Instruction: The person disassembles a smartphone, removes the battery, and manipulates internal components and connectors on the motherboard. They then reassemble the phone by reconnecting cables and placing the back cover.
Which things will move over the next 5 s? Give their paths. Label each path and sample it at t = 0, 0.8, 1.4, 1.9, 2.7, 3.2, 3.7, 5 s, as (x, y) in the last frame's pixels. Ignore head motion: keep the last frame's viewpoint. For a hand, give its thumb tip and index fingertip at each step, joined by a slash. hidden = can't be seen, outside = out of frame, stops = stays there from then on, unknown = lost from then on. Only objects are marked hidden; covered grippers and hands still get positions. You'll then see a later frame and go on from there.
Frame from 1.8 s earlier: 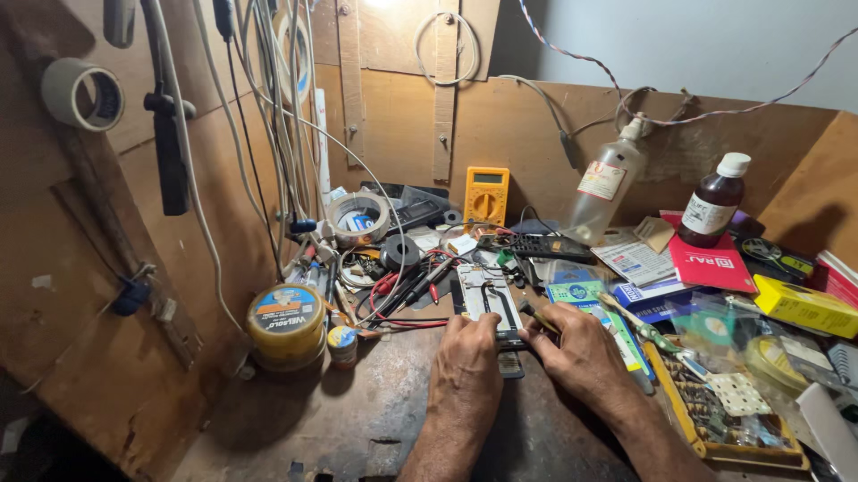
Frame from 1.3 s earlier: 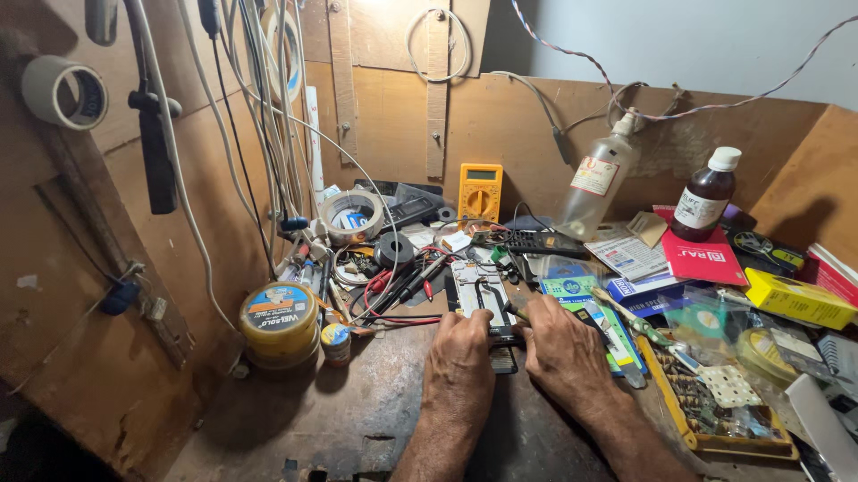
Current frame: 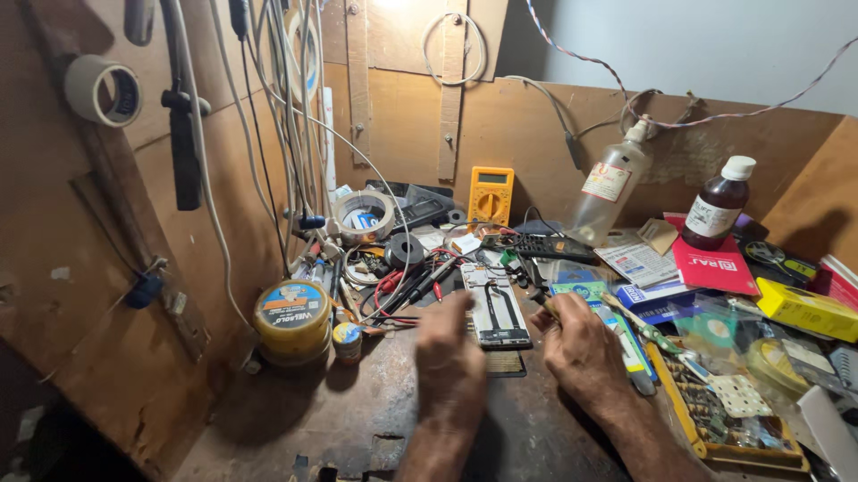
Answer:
thin yellow precision screwdriver: (550, 309) (456, 327) (557, 277) (518, 306) (505, 303) (497, 305) (498, 303) (533, 301)
left hand: (456, 320)/(470, 292) (392, 318)/(393, 298) (445, 321)/(435, 297) (454, 337)/(451, 293) stops
right hand: (547, 320)/(546, 318) (458, 332)/(459, 329) (548, 278)/(537, 275) (513, 306)/(533, 268) (502, 309)/(519, 260) (490, 313)/(507, 264) (491, 310)/(511, 254) (522, 306)/(545, 257)

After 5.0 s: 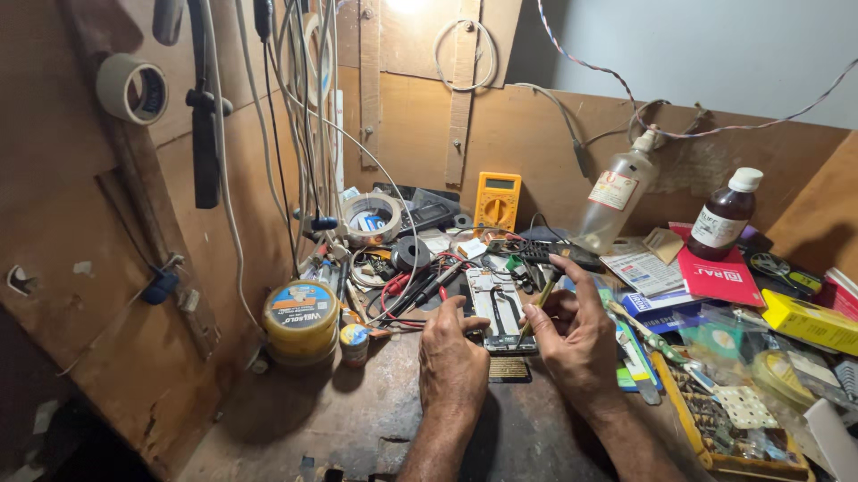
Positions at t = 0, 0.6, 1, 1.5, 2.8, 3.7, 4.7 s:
left hand: (462, 339)/(459, 300) (461, 339)/(461, 301) (462, 340)/(462, 301) (463, 339)/(465, 303) (505, 352)/(492, 314) stops
right hand: (528, 309)/(551, 260) (509, 314)/(528, 268) (527, 307)/(544, 260) (536, 303)/(555, 268) (535, 305)/(558, 255) (521, 309)/(549, 257) (529, 313)/(559, 253)

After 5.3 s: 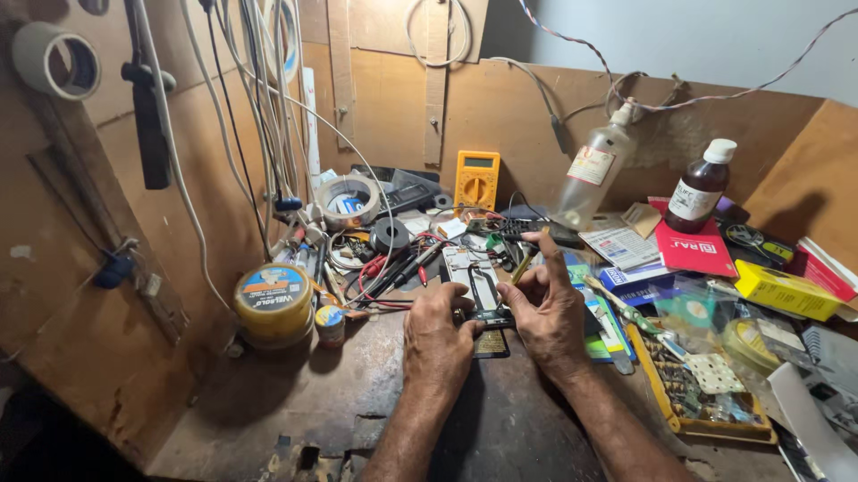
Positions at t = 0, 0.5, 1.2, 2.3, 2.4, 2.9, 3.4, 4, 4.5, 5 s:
opened smartphone with exposed internals: (476, 287) (473, 282) (477, 287) (480, 285) (479, 283) (470, 283) (452, 252) (458, 247) (461, 257) (466, 250)
thin yellow precision screwdriver: (517, 273) (518, 272) (520, 273) (554, 268) (553, 271) (551, 274) (551, 274) (540, 263) (488, 238) (489, 240)
left hand: (479, 324)/(464, 291) (478, 326)/(464, 292) (478, 328)/(462, 295) (511, 323)/(440, 283) (512, 324)/(434, 286) (480, 308)/(465, 310) (426, 262)/(434, 267) (431, 268)/(440, 259) (436, 273)/(437, 264) (443, 273)/(449, 262)
right hand: (499, 287)/(531, 228) (503, 289)/(535, 228) (499, 290)/(531, 231) (534, 277)/(584, 233) (532, 282)/(581, 237) (537, 279)/(586, 239) (539, 278)/(584, 240) (528, 266)/(570, 226) (478, 248)/(512, 202) (474, 252)/(510, 207)

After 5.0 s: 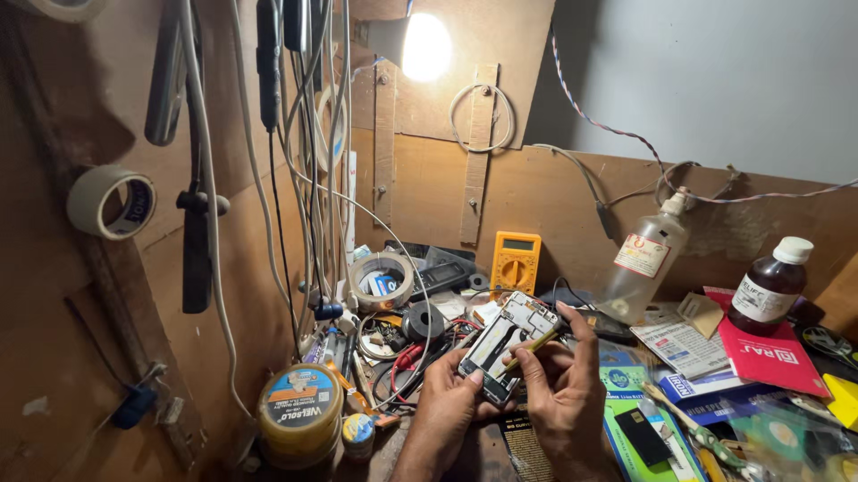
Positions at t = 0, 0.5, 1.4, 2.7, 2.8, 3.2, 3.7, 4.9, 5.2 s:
opened smartphone with exposed internals: (509, 347) (504, 347) (496, 353) (493, 350) (498, 349) (495, 345) (497, 354) stops
thin yellow precision screwdriver: (538, 343) (528, 346) (514, 353) (512, 345) (515, 342) (515, 341) (519, 341) (519, 347) (524, 339)
right hand: (521, 354)/(560, 307) (513, 361)/(548, 310) (501, 366)/(528, 311) (492, 360)/(522, 303) (495, 357)/(524, 301) (495, 360)/(529, 300) (502, 359)/(533, 302) (497, 357)/(528, 305) (519, 349)/(548, 303)

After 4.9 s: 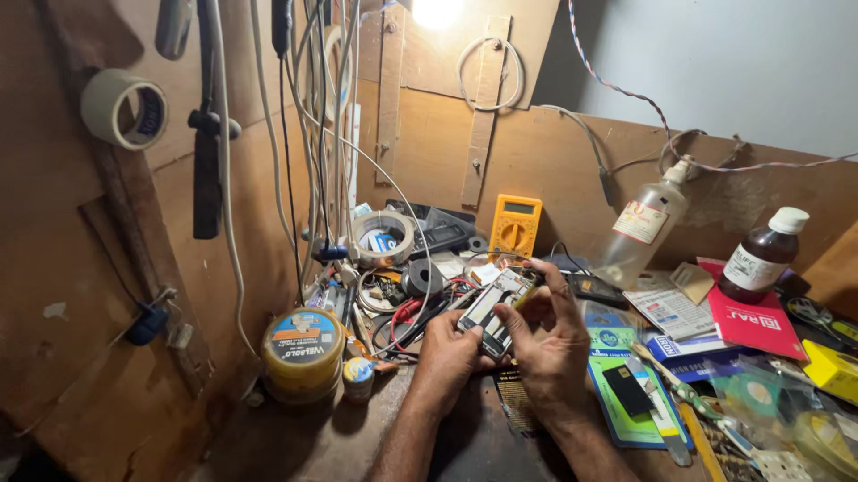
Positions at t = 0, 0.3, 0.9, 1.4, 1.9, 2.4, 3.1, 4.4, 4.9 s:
opened smartphone with exposed internals: (497, 309) (492, 308) (504, 309) (509, 305) (495, 301) (489, 301) stops
thin yellow precision screwdriver: (520, 300) (525, 294) (532, 302) (541, 305) (535, 302) (532, 302) (543, 308) (524, 331) (528, 331)
left hand: (479, 324)/(486, 318) (480, 323)/(489, 303) (484, 329)/(489, 324) (486, 328)/(497, 317) (490, 339)/(485, 313) (489, 340)/(494, 313) (489, 339)/(492, 315) (484, 339)/(489, 314) (483, 343)/(489, 319)
right hand: (498, 310)/(532, 260) (519, 304)/(551, 259) (516, 304)/(546, 265) (519, 312)/(558, 270) (518, 313)/(553, 267) (509, 311)/(543, 263) (533, 312)/(573, 265) (508, 335)/(510, 335) (510, 338)/(515, 327)

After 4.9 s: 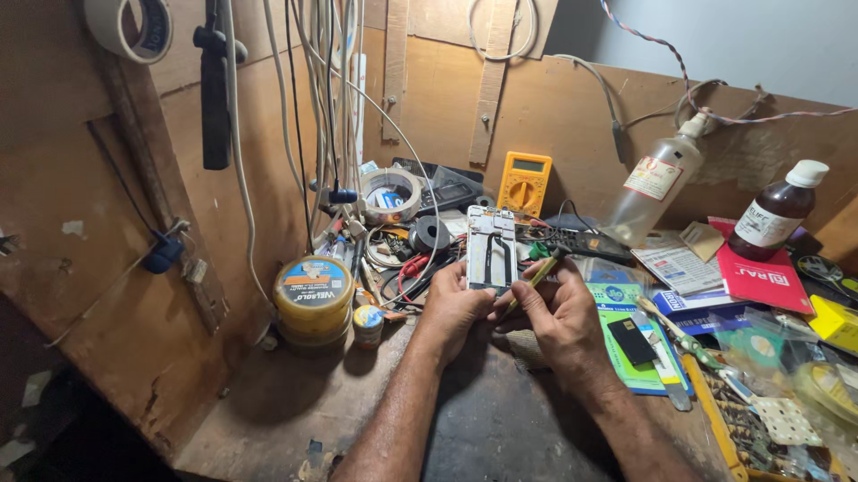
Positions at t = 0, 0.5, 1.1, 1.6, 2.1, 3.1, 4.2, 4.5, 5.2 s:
opened smartphone with exposed internals: (492, 250) (493, 250) (492, 250) (491, 250) (493, 251) (496, 254) (495, 253) (496, 240) (526, 282)
thin yellow precision screwdriver: (536, 278) (534, 274) (529, 280) (532, 276) (575, 257) (569, 253) (570, 256) (558, 265) (593, 261)
left hand: (491, 294)/(497, 272) (492, 291)/(496, 271) (490, 294)/(495, 269) (491, 292)/(495, 269) (493, 290)/(498, 266) (494, 292)/(496, 264) (493, 293)/(494, 263) (503, 285)/(497, 256) (450, 221)/(507, 245)
right hand: (518, 285)/(523, 276) (514, 295)/(515, 288) (512, 290)/(506, 293) (509, 295)/(506, 288) (546, 268)/(538, 271) (542, 269)/(598, 217) (558, 266)/(605, 215) (552, 270)/(548, 262) (579, 257)/(573, 275)

